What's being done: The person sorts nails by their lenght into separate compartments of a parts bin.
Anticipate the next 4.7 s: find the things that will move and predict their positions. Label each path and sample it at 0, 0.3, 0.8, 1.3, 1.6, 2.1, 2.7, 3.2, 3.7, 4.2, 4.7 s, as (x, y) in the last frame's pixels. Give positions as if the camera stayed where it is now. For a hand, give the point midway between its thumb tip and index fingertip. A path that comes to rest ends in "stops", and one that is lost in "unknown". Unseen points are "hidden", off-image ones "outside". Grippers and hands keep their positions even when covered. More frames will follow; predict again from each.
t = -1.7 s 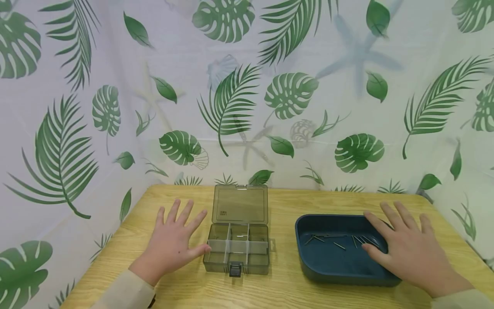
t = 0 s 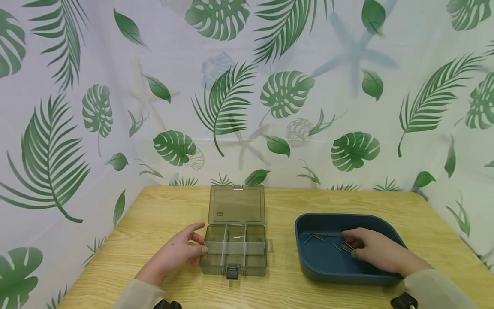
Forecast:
thin metal nail: hidden hidden hidden hidden (338, 230) (294, 230) (252, 241) (250, 240) (249, 263) stops
right hand: (345, 237) (348, 237) (352, 238) (347, 232) (333, 222) (294, 223) (259, 235) (258, 236) (287, 224) (330, 221) (342, 228)

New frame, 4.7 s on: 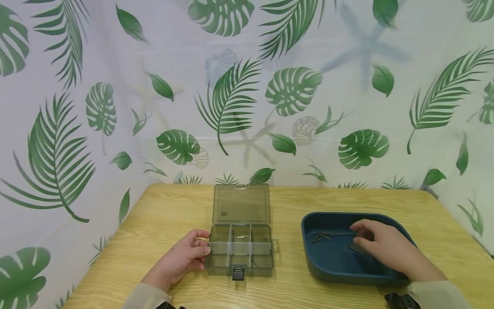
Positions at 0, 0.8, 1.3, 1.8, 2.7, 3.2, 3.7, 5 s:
thin metal nail: hidden (354, 248) (355, 248) (357, 250) (322, 241) (300, 236) (274, 233) (262, 249)
right hand: (349, 229) (353, 237) (354, 240) (358, 241) (339, 225) (303, 230) (277, 226) (274, 219)

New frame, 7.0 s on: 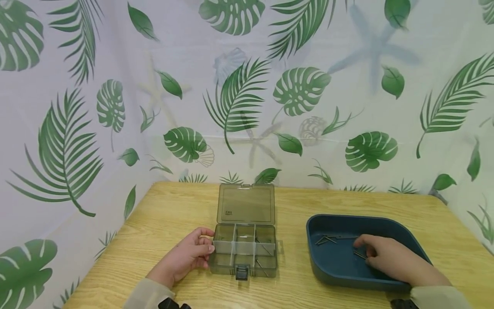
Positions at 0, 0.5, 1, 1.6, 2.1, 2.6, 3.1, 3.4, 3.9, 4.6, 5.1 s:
thin metal nail: (360, 254) (361, 252) hidden hidden (311, 229) (282, 227) (268, 222) (266, 224) (261, 242) stops
right hand: (356, 244) (359, 244) (358, 240) (336, 229) (311, 223) (284, 221) (272, 216) (270, 217) (278, 217) (324, 223) (345, 232)

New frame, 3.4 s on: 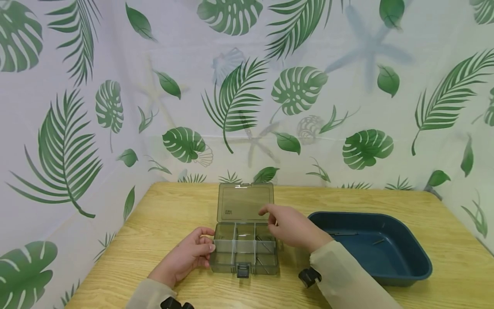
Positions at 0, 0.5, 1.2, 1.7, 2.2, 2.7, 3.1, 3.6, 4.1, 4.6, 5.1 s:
thin metal nail: (266, 222) (261, 240) stops
thin metal nail: hidden hidden hidden hidden hidden (352, 247) (351, 247) (345, 240) (324, 235) (297, 233) (270, 235)
right hand: (270, 215) (278, 215) (323, 221) (343, 229) (346, 237) (351, 240) (351, 240) (344, 234) (324, 228) (298, 224) (276, 228)

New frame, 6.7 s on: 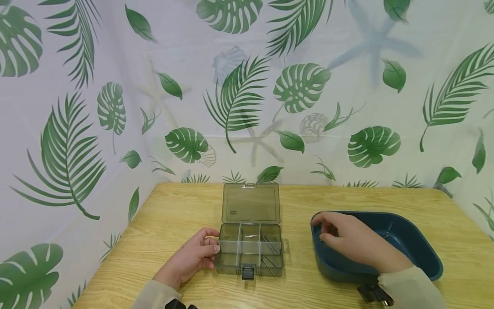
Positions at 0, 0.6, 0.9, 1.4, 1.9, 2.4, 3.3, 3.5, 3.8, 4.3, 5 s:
thin metal nail: (356, 251) (356, 251) (356, 251) (356, 251) (357, 251) (361, 252) (307, 228) (289, 229) (276, 228) (262, 227) (267, 241)
right hand: (317, 224) (348, 234) (352, 239) (352, 243) (353, 239) (358, 243) (308, 220) (292, 220) (279, 220) (267, 219) (285, 214)

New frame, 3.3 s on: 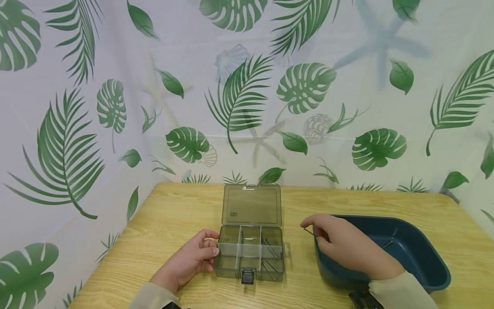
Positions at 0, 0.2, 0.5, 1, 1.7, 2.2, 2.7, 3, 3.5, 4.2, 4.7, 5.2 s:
thin metal nail: (310, 232) (291, 232) (277, 231) (264, 230) (268, 244) stops
thin metal nail: hidden hidden hidden hidden hidden hidden (344, 235) (344, 237) (343, 240) (346, 245) (343, 244) (334, 237)
right hand: (311, 223) (294, 224) (281, 223) (268, 221) (287, 217) (319, 219) (339, 230) (341, 234) (345, 240) (352, 239) (349, 238) (333, 230)

